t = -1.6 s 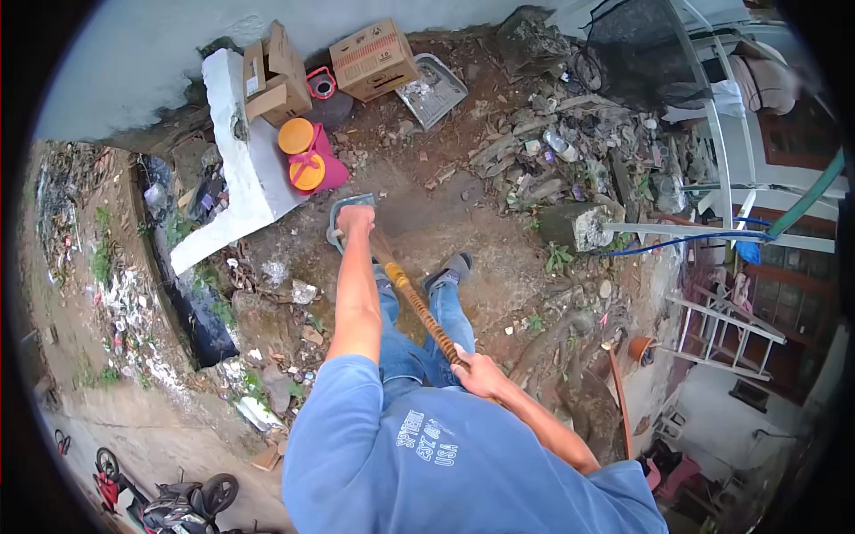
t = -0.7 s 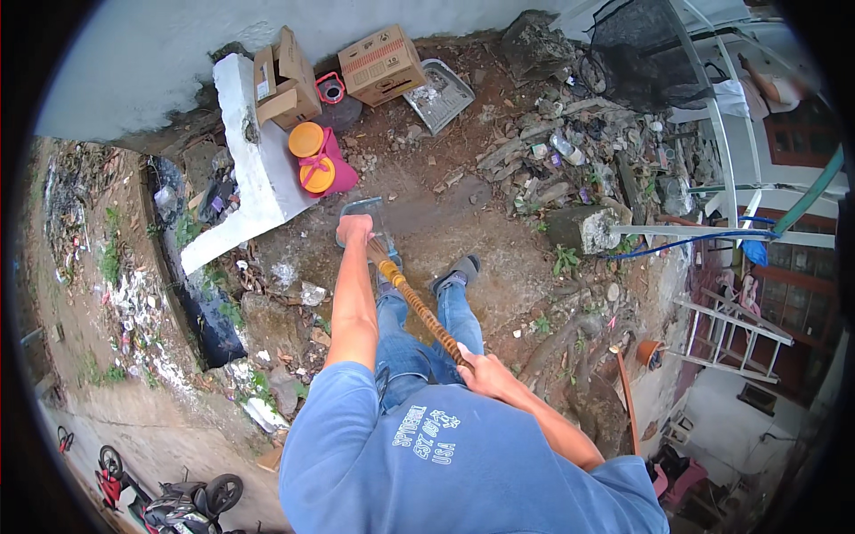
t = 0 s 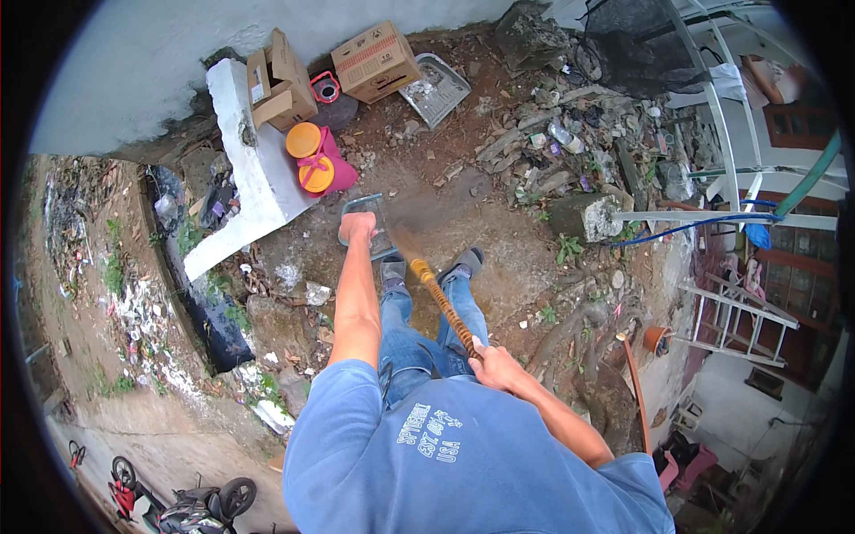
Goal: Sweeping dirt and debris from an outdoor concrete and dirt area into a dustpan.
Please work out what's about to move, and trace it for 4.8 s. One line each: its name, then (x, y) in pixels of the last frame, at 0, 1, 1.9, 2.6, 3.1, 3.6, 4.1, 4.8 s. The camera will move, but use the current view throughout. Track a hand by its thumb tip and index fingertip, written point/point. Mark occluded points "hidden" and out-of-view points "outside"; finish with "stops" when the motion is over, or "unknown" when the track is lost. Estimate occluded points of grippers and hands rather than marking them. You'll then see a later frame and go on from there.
blue dustpan with long white handle: (374, 222) (359, 215) (376, 233) (345, 300) (296, 436) (301, 495) (270, 492) (157, 455)
stick broom with orange handle: (441, 299) (430, 307) (510, 286) (489, 214) (416, 276) (319, 347) (217, 389) (179, 403)
left hand: (367, 219)/(364, 222) (356, 230)/(356, 238) (372, 345)/(369, 355) (447, 385)/(451, 391) (400, 430)/(411, 430) (376, 472)/(382, 473) (321, 483)/(323, 483) (200, 484)/(205, 487)
right hand: (473, 362)/(480, 341) (474, 361)/(476, 336) (509, 319)/(509, 319) (515, 232)/(516, 230) (449, 280)/(450, 282) (347, 358)/(347, 331) (230, 393)/(228, 381) (192, 420)/(193, 413)

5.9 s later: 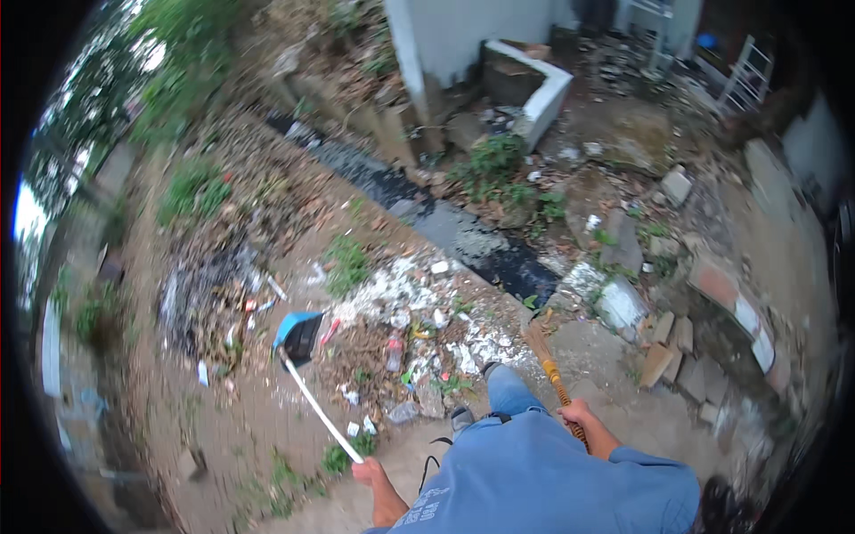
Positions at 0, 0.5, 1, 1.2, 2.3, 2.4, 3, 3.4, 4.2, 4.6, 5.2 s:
blue dustpan with long white handle: (297, 338) (338, 357) (417, 304) (481, 297) (615, 109) (616, 99) (618, 54) (625, 51) (637, 77) (634, 70) (637, 69)
stick broom with orange handle: (557, 383) (587, 417) (623, 379) (624, 381) (663, 165) (658, 148) (657, 124) (662, 94) (659, 65) (661, 74) (659, 65)
left hand: (365, 462)/(363, 465) (405, 424)/(407, 430) (455, 384)/(461, 390) (479, 363)/(481, 372) (614, 145)/(612, 144) (615, 127)/(614, 124) (628, 77)/(626, 74) (632, 65)/(630, 62) (638, 78)/(638, 75) (635, 71)/(636, 68) (637, 69)/(638, 67)
right hand: (561, 413)/(566, 416) (578, 432)/(580, 438) (617, 399)/(620, 405) (616, 399)/(617, 406) (662, 173)/(664, 174) (659, 154)/(661, 158) (658, 127)/(661, 131) (663, 94)/(665, 95) (662, 67)/(664, 71) (668, 77)/(669, 81) (666, 69)/(667, 72)

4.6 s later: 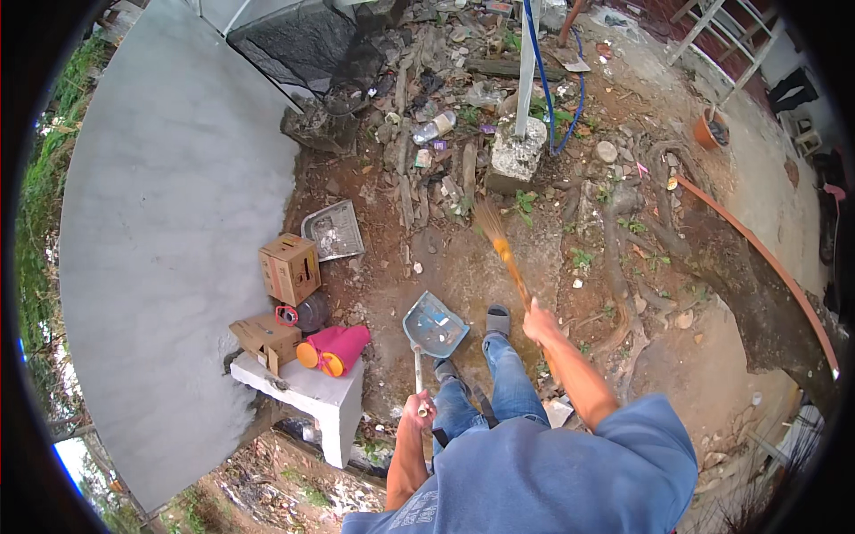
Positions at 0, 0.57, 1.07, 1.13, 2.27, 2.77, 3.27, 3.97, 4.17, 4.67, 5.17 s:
blue dustpan with long white handle: (434, 327) (443, 312) (425, 320) (420, 321) (418, 302) (418, 305) (419, 309) (418, 309) (434, 307) (437, 312) (449, 303)
stick broom with orange handle: (517, 280) (509, 253) (516, 318) (513, 325) (495, 338) (486, 300) (501, 334) (502, 363) (517, 364) (544, 382) (538, 386)
left hand: (425, 391)/(423, 397) (428, 389)/(425, 398) (419, 380)/(418, 388) (417, 374)/(416, 381) (402, 316)/(401, 317) (402, 315)/(402, 314) (404, 315)/(404, 317) (401, 314)/(398, 319) (413, 327)/(415, 328) (418, 384)/(417, 389) (422, 383)/(417, 385)
right hand: (530, 316)/(539, 299) (526, 299)/(534, 281) (533, 351)/(542, 333) (533, 357)/(542, 339) (537, 367)/(537, 348) (521, 331)/(522, 310) (541, 366)/(541, 344) (530, 390)/(533, 373) (532, 393)/(539, 367) (531, 417)/(552, 405) (531, 415)/(534, 416)

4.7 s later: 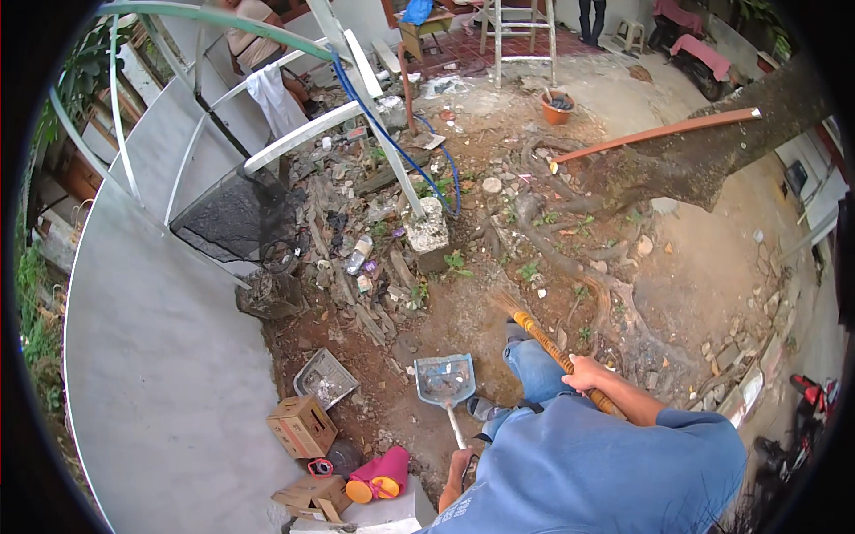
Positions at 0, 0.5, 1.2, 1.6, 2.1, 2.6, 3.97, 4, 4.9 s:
blue dustpan with long white handle: (445, 382) (451, 372) (453, 358) (446, 348) (438, 297) (416, 303) (444, 314) (444, 316) (460, 329)
stick broom with orange handle: (552, 348) (558, 365) (532, 336) (528, 331) (571, 308) (534, 293) (551, 272) (550, 270) (559, 297)
left hand: (470, 449)/(472, 455) (474, 449)/(472, 454) (465, 442)/(463, 457) (463, 433)/(460, 449) (471, 390)/(467, 402) (456, 375)/(454, 384) (491, 398)/(493, 405) (492, 402)/(494, 409) (497, 410)/(499, 418)
right hand: (565, 379)/(575, 361) (572, 389)/(576, 389) (546, 351)/(554, 354) (541, 348)/(549, 348) (581, 332)/(590, 333) (563, 308)/(567, 310) (580, 290)/(578, 280) (581, 290)/(579, 279) (591, 319)/(589, 303)

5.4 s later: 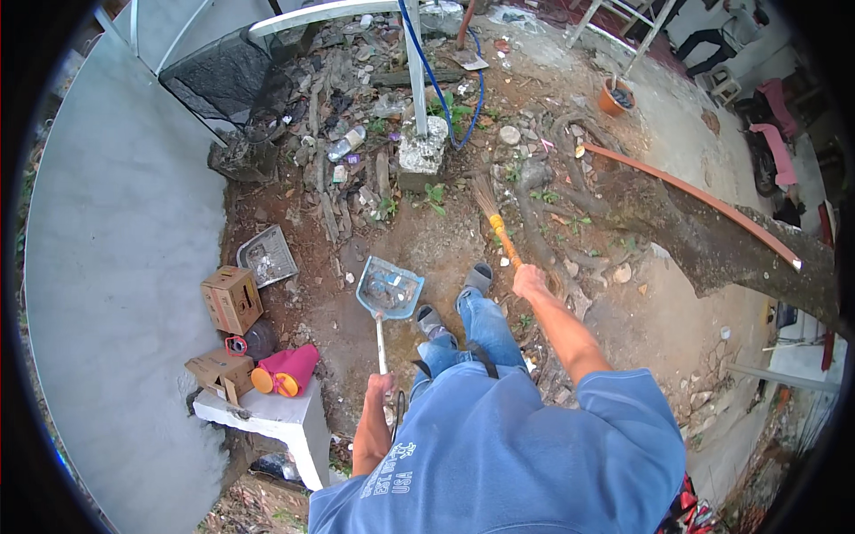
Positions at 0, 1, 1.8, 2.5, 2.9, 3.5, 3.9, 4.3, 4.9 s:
blue dustpan with long white handle: (389, 291) (404, 271) (408, 286) (405, 279) (403, 278) (398, 269) (395, 268) stops
stick broom with orange handle: (510, 250) (516, 248) (522, 236) (509, 287) (505, 268) (495, 291) (506, 282) (475, 312) (477, 288)
left hand: (393, 378)/(392, 386) (407, 361)/(407, 367) (409, 364)/(407, 370) (407, 360)/(409, 364) (405, 331)/(402, 333) (391, 293)/(391, 293) stops
right hand: (519, 276)/(523, 276) (536, 297)/(542, 280) (539, 286)/(547, 274) (537, 339)/(538, 311) (526, 317)/(533, 296) (533, 357)/(538, 329) (532, 338)/(537, 311) (525, 364)/(523, 333) (527, 343)/(523, 310)

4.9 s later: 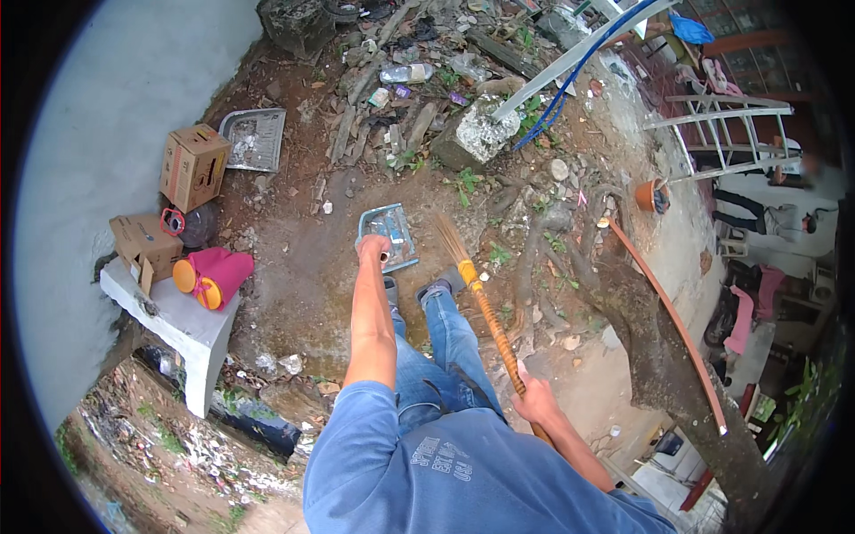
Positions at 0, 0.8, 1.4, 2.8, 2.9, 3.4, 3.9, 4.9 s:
stick broom with orange handle: (490, 318) (488, 319) (465, 334) (470, 325) (468, 326) (525, 291) (497, 315) (478, 270)
right hand: (516, 396)/(525, 363) (520, 397)/(525, 366) (507, 411)/(511, 377) (504, 388)/(507, 357) (504, 394)/(507, 363) (534, 358)/(543, 329) (524, 378)/(530, 352) (501, 326)/(504, 312)

